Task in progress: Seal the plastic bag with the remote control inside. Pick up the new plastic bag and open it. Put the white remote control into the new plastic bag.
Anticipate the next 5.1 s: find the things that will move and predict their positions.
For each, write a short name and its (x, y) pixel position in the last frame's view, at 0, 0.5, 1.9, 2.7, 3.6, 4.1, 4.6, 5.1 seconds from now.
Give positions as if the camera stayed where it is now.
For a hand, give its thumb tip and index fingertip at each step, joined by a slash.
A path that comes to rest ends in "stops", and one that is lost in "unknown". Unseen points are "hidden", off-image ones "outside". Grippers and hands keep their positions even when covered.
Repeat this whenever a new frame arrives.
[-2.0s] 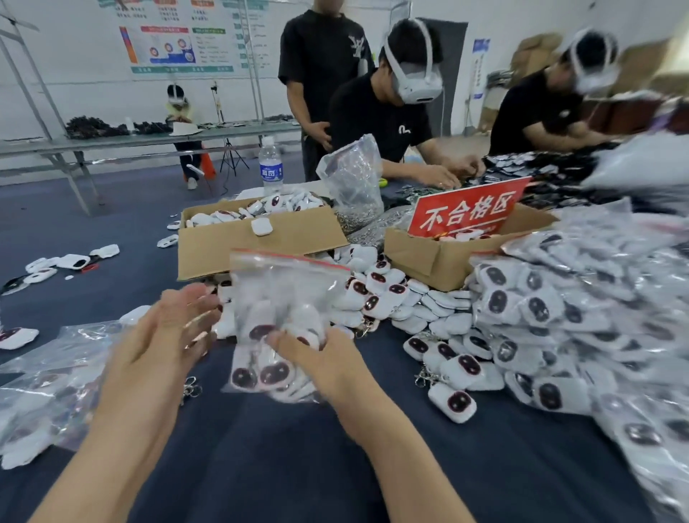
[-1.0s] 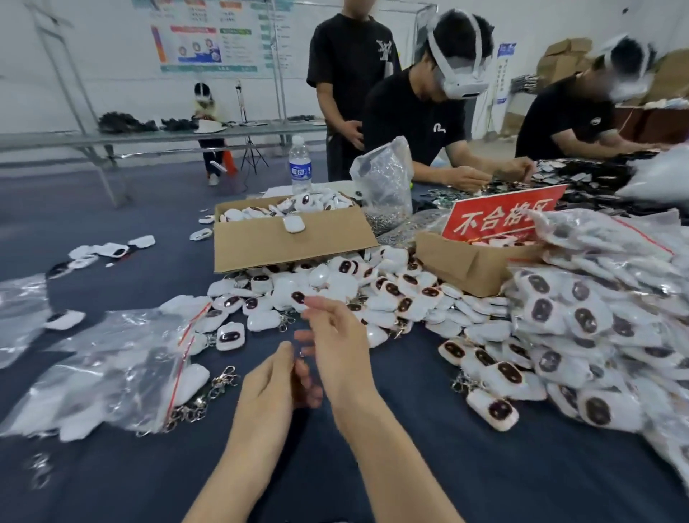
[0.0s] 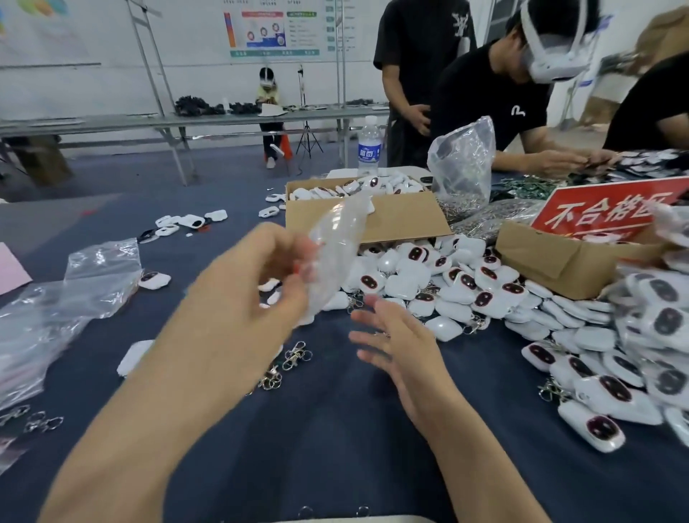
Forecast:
clear zip bag with red strip: (336, 248) (434, 303) (440, 383) (460, 389) stops
white remote control: hidden hidden hidden (363, 293) (356, 343) (360, 341) stops
left hand: (299, 268)/(321, 266) (374, 317)/(378, 312) (355, 354)/(385, 325) (365, 299)/(375, 272) (350, 332)/(362, 331) (352, 333)/(366, 324) (366, 348)/(368, 325) (364, 349)/(367, 325)
right hand: (374, 303)/(360, 298) (437, 296)/(426, 288) (411, 327)/(398, 327) (410, 292)/(417, 257) (365, 333)/(358, 327) (366, 328)/(362, 326) (369, 333)/(363, 325) (366, 339)/(359, 322)

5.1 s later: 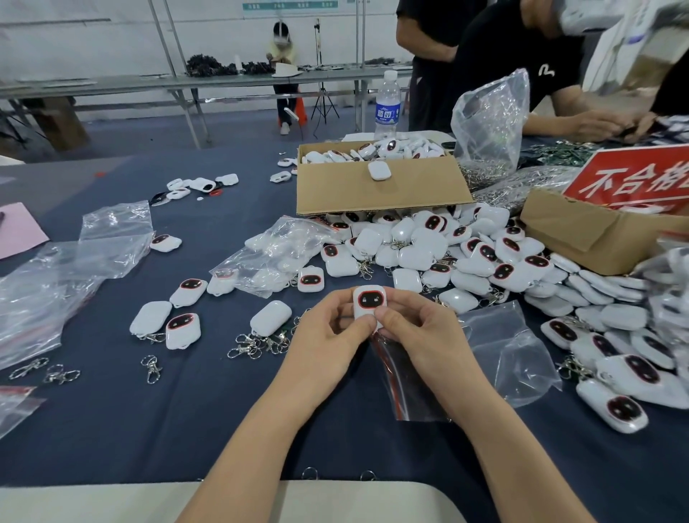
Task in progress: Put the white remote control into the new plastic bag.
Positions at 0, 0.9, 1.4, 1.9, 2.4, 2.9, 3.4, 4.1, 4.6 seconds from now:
clear zip bag with red strip: (474, 363) (474, 363) (474, 363) (474, 363) (485, 365) (492, 371) (498, 378) (484, 373) (479, 368)
clear bag with a few white pieces: (273, 254) (273, 254) (273, 254) (273, 254) (273, 254) (273, 254) (273, 254) (273, 254) (309, 238)
white remote control: (369, 305) (366, 300) (363, 319) (387, 295) (361, 337) (417, 375) (425, 382) hidden hidden
left hand: (374, 318)/(377, 294) (371, 320)/(366, 293) (376, 321)/(358, 320) (391, 316)/(388, 295) (350, 332)/(371, 336) (390, 344)/(410, 368) (400, 325)/(411, 310) (323, 281)/(320, 287) (320, 282)/(316, 255)
right hand: (376, 308)/(370, 290) (377, 306)/(374, 295) (372, 323)/(369, 310) (372, 317)/(364, 303) (409, 294)/(402, 281) (408, 293)/(398, 282) (407, 292)/(393, 277) (398, 295)/(379, 290) (393, 301)/(375, 296)

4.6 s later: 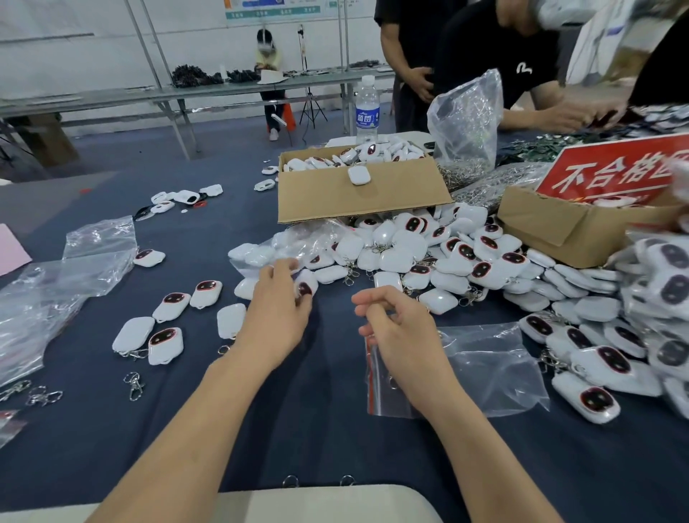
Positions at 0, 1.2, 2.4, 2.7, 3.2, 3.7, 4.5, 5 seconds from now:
white remote control: (305, 285) (341, 312) (123, 314) stops
white remote control: (388, 281) (388, 281) (363, 291) (335, 301) (341, 307) (343, 310) (349, 312) (350, 314)
left hand: (302, 289)/(297, 263) (329, 298)/(350, 294) (375, 289)/(379, 304) (337, 306)/(347, 298) (343, 304)/(354, 304) (341, 307)/(351, 312) (349, 307)/(363, 302) (349, 308)/(362, 302)
right hand: (372, 305)/(352, 301) (351, 300)/(341, 300) (384, 294)/(379, 272) (364, 294)/(354, 283) (350, 305)/(337, 299) (352, 303)/(340, 303) (354, 304)/(351, 312) (355, 302)/(351, 313)

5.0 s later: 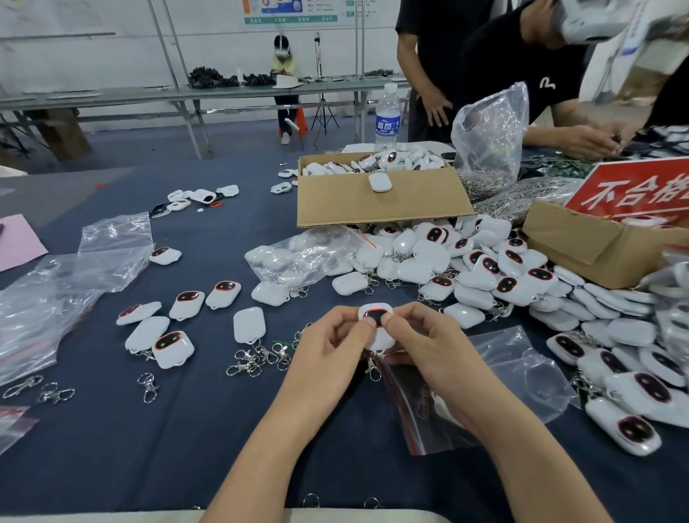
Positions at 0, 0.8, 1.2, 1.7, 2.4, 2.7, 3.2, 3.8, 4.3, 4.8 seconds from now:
white remote control: (376, 325) (373, 325) (373, 325) (372, 319) (368, 136) hidden hidden hidden hidden hidden
white remote control: hidden hidden hidden hidden hidden hidden (416, 275) (374, 311) (385, 325) (376, 324)
left hand: (374, 319)/(387, 313) (371, 318)/(379, 317) (358, 315)/(380, 311) (381, 324)/(385, 300) (349, 140)/(340, 149) (402, 267)/(403, 253) (427, 279)/(405, 261) (360, 307)/(376, 311) (377, 314)/(393, 323) (370, 313)/(378, 329)
right hand: (379, 313)/(375, 323) (379, 317)/(369, 323) (381, 317)/(363, 327) (379, 310)/(359, 303) (415, 309)/(415, 295) (425, 308)/(433, 292) (427, 306)/(439, 289) (391, 312)/(378, 303) (392, 304)/(388, 288) (384, 315)/(375, 300)

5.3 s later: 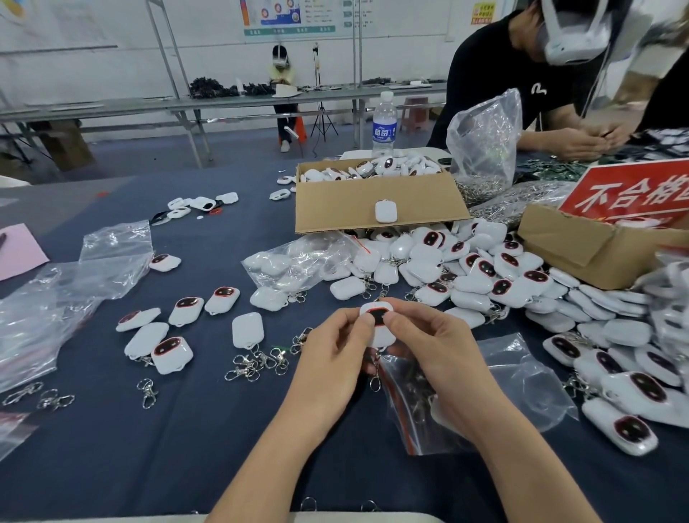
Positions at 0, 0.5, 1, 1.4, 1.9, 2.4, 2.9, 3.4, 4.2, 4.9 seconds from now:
clear zip bag with red strip: (482, 393) (482, 393) (482, 393) (482, 393) (482, 393) (482, 393) (482, 393) (482, 393) (493, 396) (498, 406)
white remote control: (440, 412) (440, 412) (440, 412) (440, 412) (440, 412) (440, 412) (440, 412) (449, 417) (462, 424) hidden
white remote control: (378, 324) (379, 326) (373, 322) (374, 320) (372, 325) (375, 330) (371, 304) (369, 305) (393, 372) hidden
left hand: (368, 314)/(388, 311) (370, 316)/(393, 306) (377, 325)/(391, 309) (379, 325)/(390, 308) (377, 336)/(379, 323) (370, 332)/(378, 325) (369, 318)/(398, 318) (363, 311)/(385, 294) (379, 357)/(386, 349) (372, 353)/(397, 306)
right hand: (383, 315)/(377, 300) (386, 315)/(379, 306) (381, 326)/(372, 306) (382, 323)/(375, 304) (375, 338)/(368, 318) (374, 332)/(375, 317) (372, 328)/(370, 294) (389, 311)/(381, 294) (402, 327)/(385, 322) (397, 304)/(376, 296)

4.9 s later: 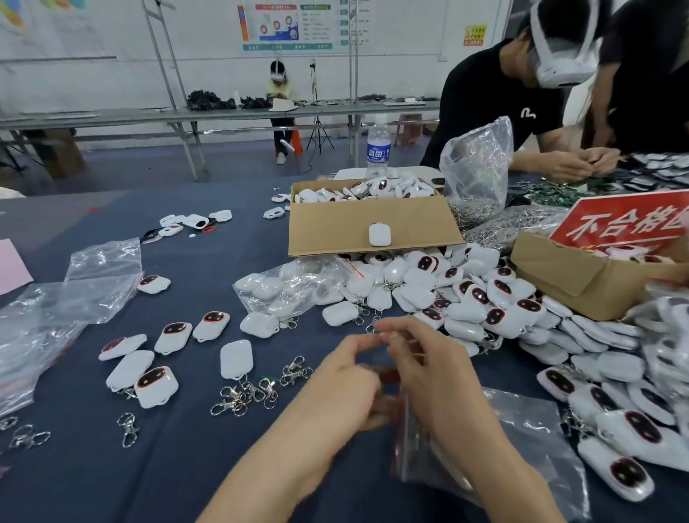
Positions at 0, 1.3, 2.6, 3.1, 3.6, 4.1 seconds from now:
left hand: (364, 390)/(390, 341) (398, 266)/(395, 282) (355, 342)/(378, 338) (348, 341)/(376, 345) (354, 343)/(378, 333) (357, 346)/(380, 337)
right hand: (390, 337)/(369, 329) (411, 265)/(421, 271) (359, 364)/(359, 335) (368, 353)/(353, 333) (373, 349)/(358, 338) (374, 351)/(363, 340)

